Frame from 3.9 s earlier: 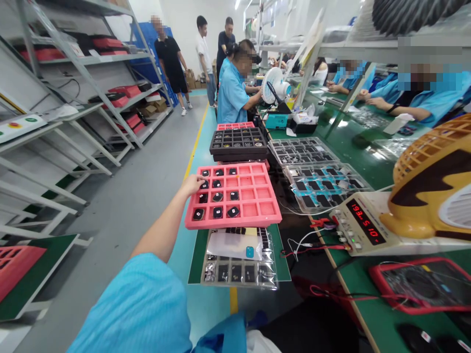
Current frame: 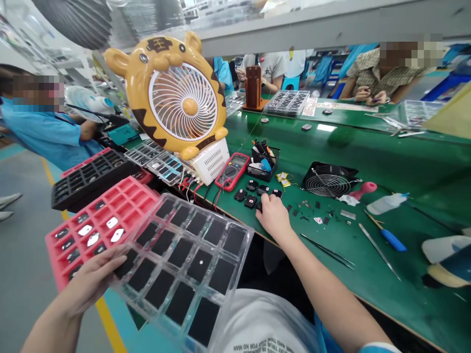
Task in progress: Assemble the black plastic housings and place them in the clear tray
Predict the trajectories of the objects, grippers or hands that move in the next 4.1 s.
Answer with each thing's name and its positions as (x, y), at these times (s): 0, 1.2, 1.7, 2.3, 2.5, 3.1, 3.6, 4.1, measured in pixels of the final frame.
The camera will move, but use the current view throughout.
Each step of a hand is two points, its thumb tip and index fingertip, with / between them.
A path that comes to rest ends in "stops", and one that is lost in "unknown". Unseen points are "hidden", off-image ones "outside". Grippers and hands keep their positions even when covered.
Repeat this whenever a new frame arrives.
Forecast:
clear plastic compartment tray: (184, 267) (216, 259) (218, 257) (220, 257) stops
three black plastic housings: (261, 203) (226, 224) (243, 228) stops
pair of black plastic housings: (246, 190) (246, 190) (246, 190) (246, 190) (244, 191) (211, 216) (207, 220) (206, 220)
left hand: (130, 261)/(128, 250) (173, 260)/(179, 253) (177, 261)/(180, 255) (178, 258)/(180, 255) (178, 257)/(180, 256) (177, 259)/(181, 259) (180, 263)/(182, 260) (181, 260)/(185, 257)
right hand: (261, 210)/(261, 204) (229, 233)/(229, 227) (256, 239)/(258, 236) (251, 194)/(254, 192) (248, 187)/(248, 183) (215, 220)/(214, 212) (239, 201)/(241, 197) (270, 196)/(273, 195)

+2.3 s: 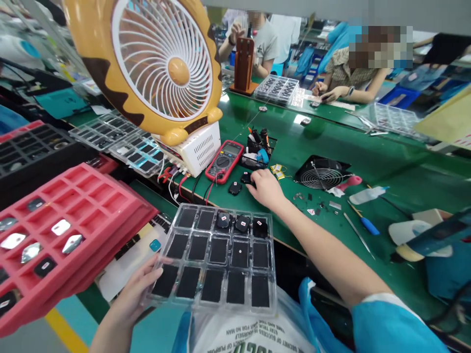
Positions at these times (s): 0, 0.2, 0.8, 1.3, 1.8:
pair of black plastic housings: (240, 183) (238, 184) (204, 214) (199, 218) (199, 218)
right hand: (248, 188)/(250, 185) (243, 180)/(242, 175) (210, 217)/(209, 209) (236, 195)/(238, 191) (266, 189)/(269, 188)

